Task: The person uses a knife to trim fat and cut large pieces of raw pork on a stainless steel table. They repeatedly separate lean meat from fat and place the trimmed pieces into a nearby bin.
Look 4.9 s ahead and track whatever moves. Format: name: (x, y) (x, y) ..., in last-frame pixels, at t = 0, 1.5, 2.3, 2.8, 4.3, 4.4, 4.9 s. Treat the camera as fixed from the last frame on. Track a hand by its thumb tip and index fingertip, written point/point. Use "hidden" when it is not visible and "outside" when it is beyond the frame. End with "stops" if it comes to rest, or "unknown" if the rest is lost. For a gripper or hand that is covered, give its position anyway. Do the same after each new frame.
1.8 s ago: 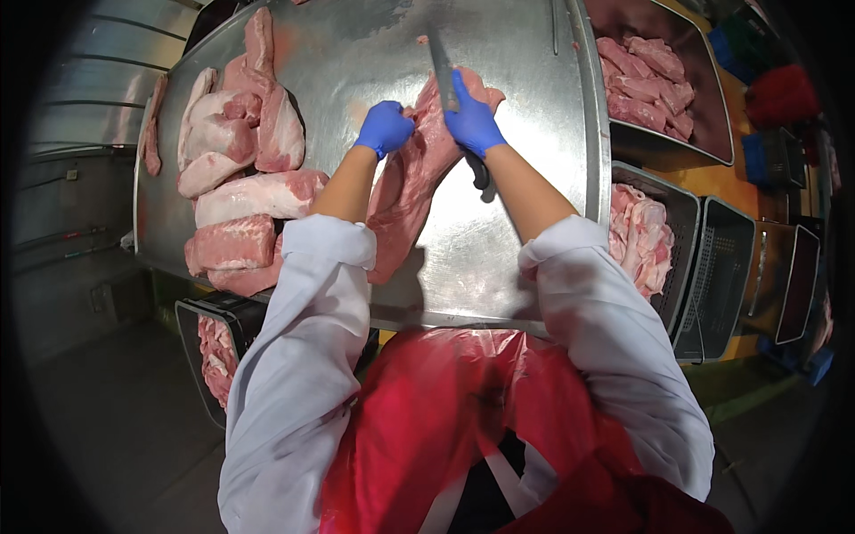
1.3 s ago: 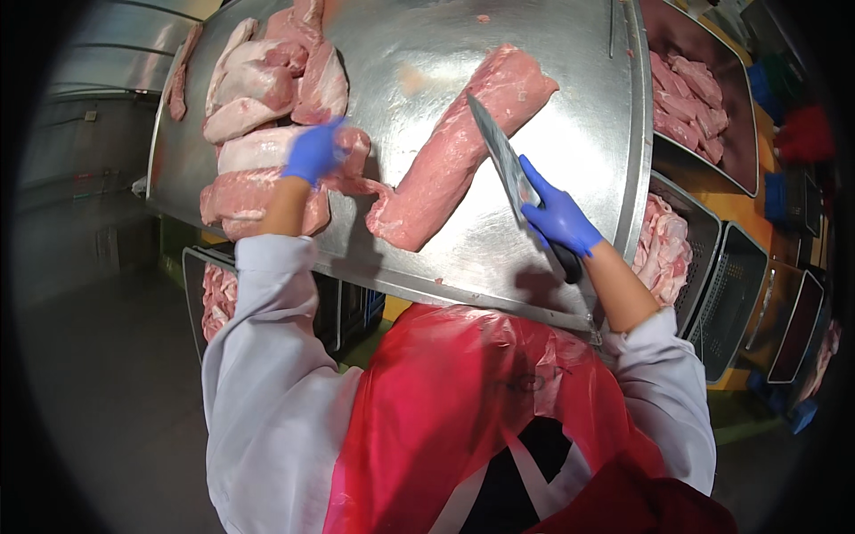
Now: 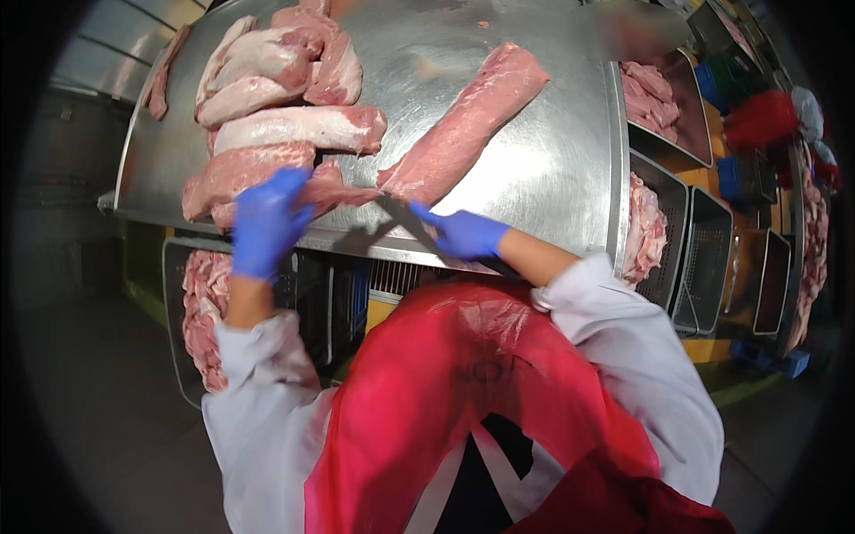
large black-handled knife: (434, 240) (633, 227) (630, 198) (628, 175) (593, 243) (606, 247) (601, 143)
long pork loin: (464, 129) (519, 158) (511, 134) (514, 133) (508, 141) stops
thin ribbon of pork fat: hidden hidden hidden hidden (502, 107) (471, 116) hidden
left hand: (309, 206)/(304, 177) (531, 191)/(552, 160) (590, 142)/(584, 131) (580, 140)/(575, 140) (483, 77)/(481, 75) (456, 111)/(457, 99) (505, 160)/(507, 116)
right hand: (436, 236)/(418, 204) (624, 252)/(643, 226) (622, 213)/(640, 189) (619, 173)/(641, 148) (600, 255)/(599, 220) (610, 270)/(610, 233) (594, 150)/(621, 128)

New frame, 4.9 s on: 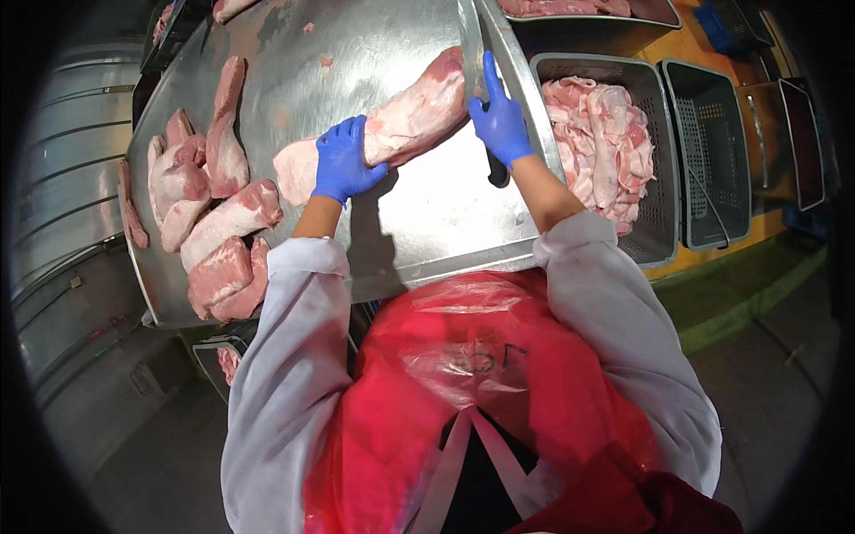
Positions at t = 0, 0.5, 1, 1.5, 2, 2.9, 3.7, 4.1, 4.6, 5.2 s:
large black-handled knife: (477, 83) (465, 107) (481, 260) (480, 106) (438, 108) (538, 110) (456, 148) (438, 137) (404, 156) (372, 178)
wide sheet of pork fat: hidden hidden hidden hidden hidden hidden (371, 137) (366, 136) (354, 144) (317, 151)
left hand: (387, 162)/(363, 117) (391, 139)/(375, 104) (390, 131)/(365, 95) (421, 91)/(407, 95) (450, 85)/(440, 85) (401, 140)/(387, 94) (454, 98)/(450, 93) (461, 86)/(453, 82) (423, 73)/(413, 68) (363, 66)/(350, 59)
right hand: (475, 96)/(492, 50) (462, 135)/(480, 91) (491, 284)/(496, 237) (474, 126)/(497, 82) (426, 135)/(424, 117) (532, 141)/(553, 93) (466, 191)/(461, 174) (447, 173)/(448, 153) (402, 166)/(402, 144) (380, 197)/(377, 156)

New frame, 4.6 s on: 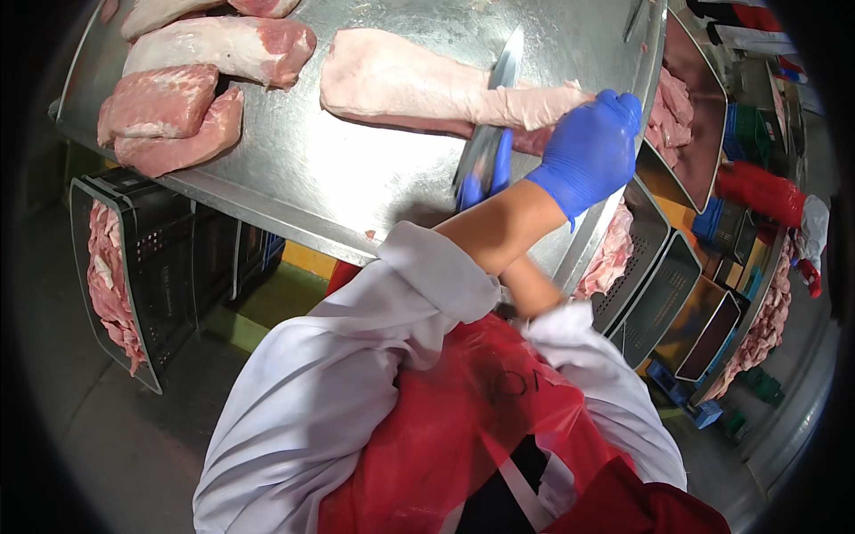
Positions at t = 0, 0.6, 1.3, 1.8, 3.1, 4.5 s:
large black-handled knife: (484, 140) (433, 130) (369, 150) (329, 108) (460, 266) (604, 178)
wide sheet of pork fat: (488, 99) (483, 78) (436, 54) (442, 25) (461, 169) (509, 193)
small pork offcut: hidden hidden hidden hidden (334, 189) (105, 228)
left hand: (624, 134)/(626, 125) (671, 126)/(679, 115) (755, 120)/(768, 99) unknown
right hand: (475, 147)/(490, 128) (426, 156)/(457, 115) (363, 121)/(379, 106) (319, 107)/(327, 100) (482, 296)/(471, 248) (585, 187)/(614, 166)

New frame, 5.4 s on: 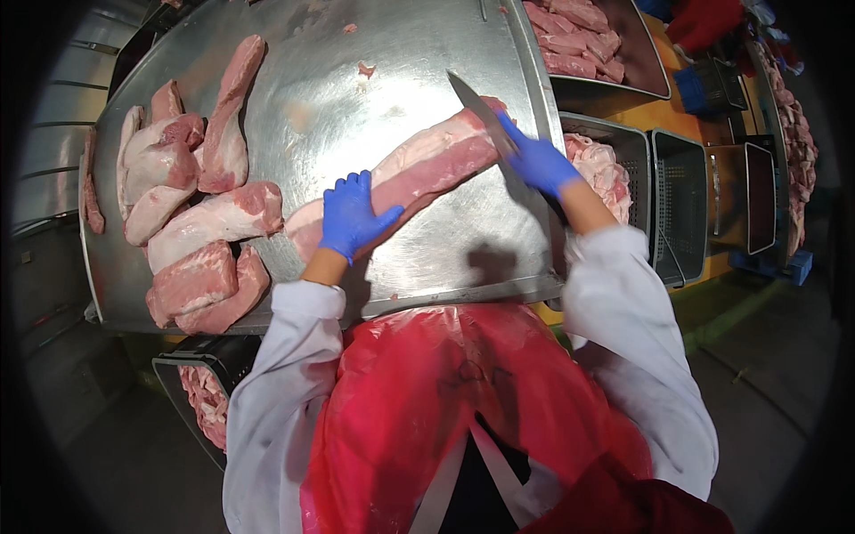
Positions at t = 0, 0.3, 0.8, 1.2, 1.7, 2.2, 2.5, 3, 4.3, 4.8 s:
large black-handled knife: (502, 140) (498, 147) (518, 272) (493, 134) (453, 142) (453, 222) (429, 232) (390, 187) (323, 237) (333, 289)
long pale strip of pork fat: (417, 147) (417, 147) (417, 147) (414, 147) (411, 148) (408, 148) (400, 149) (384, 150) (239, 228) (164, 210)
left hand: (397, 211)/(368, 178) (412, 212)/(381, 187) (410, 196)/(381, 177) (438, 124)/(426, 130) (438, 110)/(427, 117) (427, 94)/(421, 101) (416, 79)/(413, 86) (387, 64)/(389, 69) (102, 148)/(104, 141) unknown
right hand: (511, 152)/(501, 113) (498, 161)/(503, 120) (530, 305)/(533, 252) (490, 150)/(507, 112) (459, 158)/(453, 118) (453, 226)/(450, 177) (431, 238)/(434, 189) (387, 192)/(399, 148) (338, 255)/(327, 212) (343, 293)/(318, 258)

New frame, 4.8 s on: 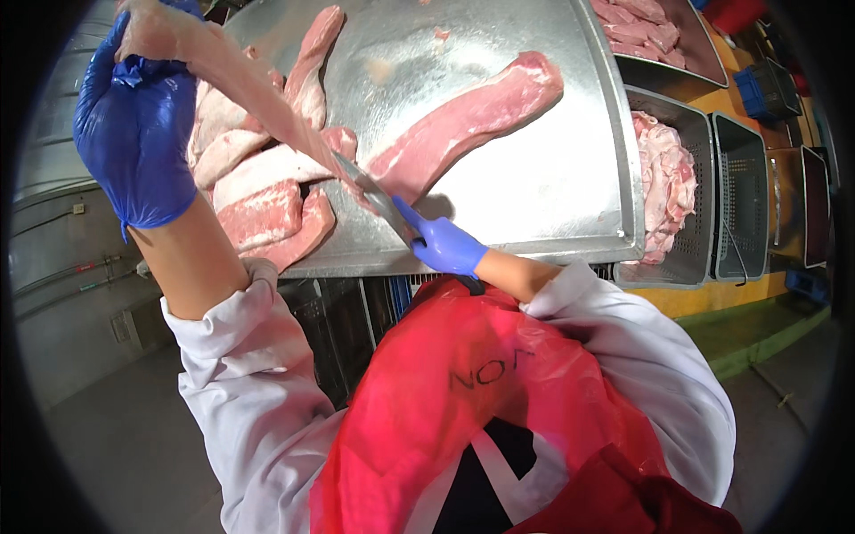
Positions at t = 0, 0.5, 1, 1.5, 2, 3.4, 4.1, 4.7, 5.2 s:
large black-handled knife: (401, 224) (471, 202) (567, 109) (556, 127) (606, 147) (518, 120) (472, 150) (426, 200) (414, 258)
long pork loin: (462, 123) (462, 123) (470, 133) (481, 139) (500, 160) (466, 155) stops
long pale strip of pork fat: (254, 93) (797, 116) hidden hidden hidden hidden hidden hidden hidden
long pink strip of pork trim: hidden hidden hidden hidden hidden (506, 95) (473, 104) (333, 151) (208, 259)
right hand: (410, 231)/(390, 191) (429, 161)/(415, 119) (570, 131)/(579, 96) (558, 132)/(558, 92) (600, 172)/(620, 123) (513, 125)/(522, 95) (475, 165)/(473, 131) (434, 221)/(431, 173) (418, 261)/(398, 224)

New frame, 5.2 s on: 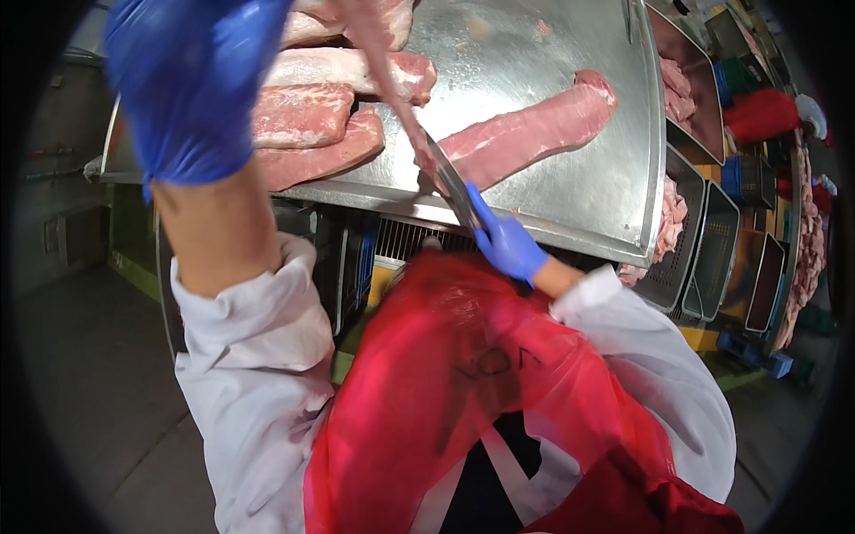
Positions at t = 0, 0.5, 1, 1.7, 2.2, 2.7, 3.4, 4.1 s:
large black-handled knife: (468, 214) (485, 178) (502, 261) (512, 140) (463, 208) (446, 197) (525, 163) (463, 175)
right hand: (470, 219)/(462, 174) (487, 193)/(488, 147) (512, 277)/(508, 229) (504, 146)/(526, 117) (462, 205)/(466, 164) (453, 205)/(447, 163) (528, 181)/(529, 135) (482, 185)/(449, 156)

